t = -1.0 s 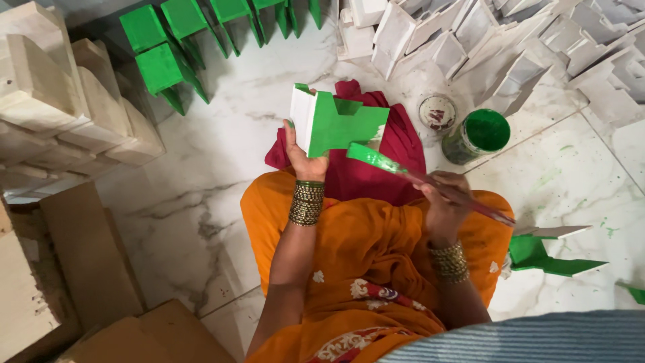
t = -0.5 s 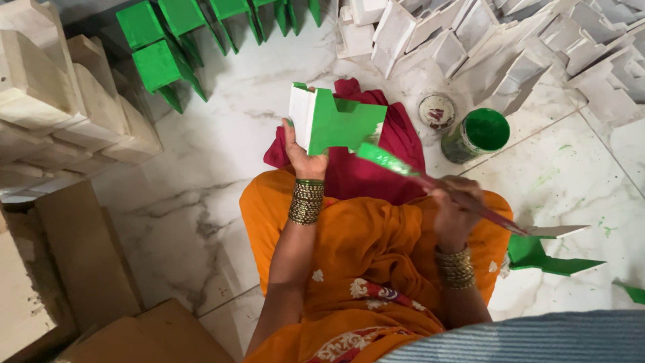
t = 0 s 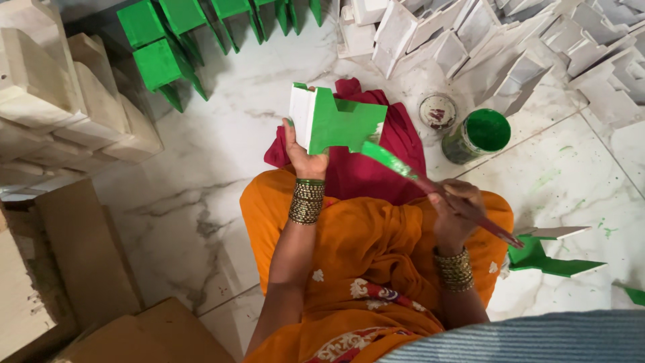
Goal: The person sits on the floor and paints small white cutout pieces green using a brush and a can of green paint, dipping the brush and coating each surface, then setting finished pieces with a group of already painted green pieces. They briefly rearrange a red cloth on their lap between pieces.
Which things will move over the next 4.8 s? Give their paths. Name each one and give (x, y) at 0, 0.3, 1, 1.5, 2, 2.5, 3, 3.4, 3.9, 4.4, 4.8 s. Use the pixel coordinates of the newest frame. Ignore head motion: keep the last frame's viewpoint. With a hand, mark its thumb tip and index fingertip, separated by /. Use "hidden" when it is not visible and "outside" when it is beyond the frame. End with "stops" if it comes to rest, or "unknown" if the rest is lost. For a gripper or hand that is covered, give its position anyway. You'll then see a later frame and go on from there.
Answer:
green and white cutout piece: (334, 121) (332, 120) (332, 122) (333, 122) (327, 127) stops
red-handled paintbrush: (439, 192) (438, 191) (420, 199) (432, 178) (550, 167) (499, 139) (526, 151) (554, 163) (535, 171) (540, 174) (535, 176)
right hand: (431, 193)/(448, 189) (427, 189)/(444, 184) (411, 201)/(428, 196) (430, 181)/(443, 176) (538, 161)/(554, 163) (486, 137)/(501, 144) (513, 143)/(524, 139) (549, 162)/(563, 159) (530, 176)/(538, 168) (534, 180)/(546, 172) (538, 182)/(548, 173)

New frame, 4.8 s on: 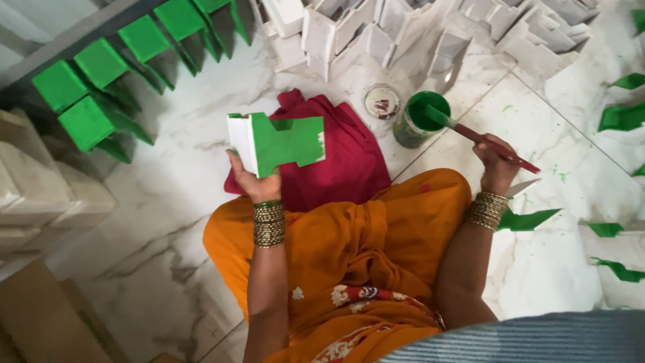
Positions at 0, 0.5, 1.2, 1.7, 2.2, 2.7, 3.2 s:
red-handled paintbrush: (480, 140) (487, 140) (484, 139) (415, 137) (395, 135) (396, 139) (395, 142)
right hand: (484, 145)/(490, 134) (489, 143)/(496, 135) (487, 140)/(493, 133) (436, 142)/(435, 129) (413, 138)/(410, 128) (415, 142)/(412, 132) (413, 144)/(410, 132)

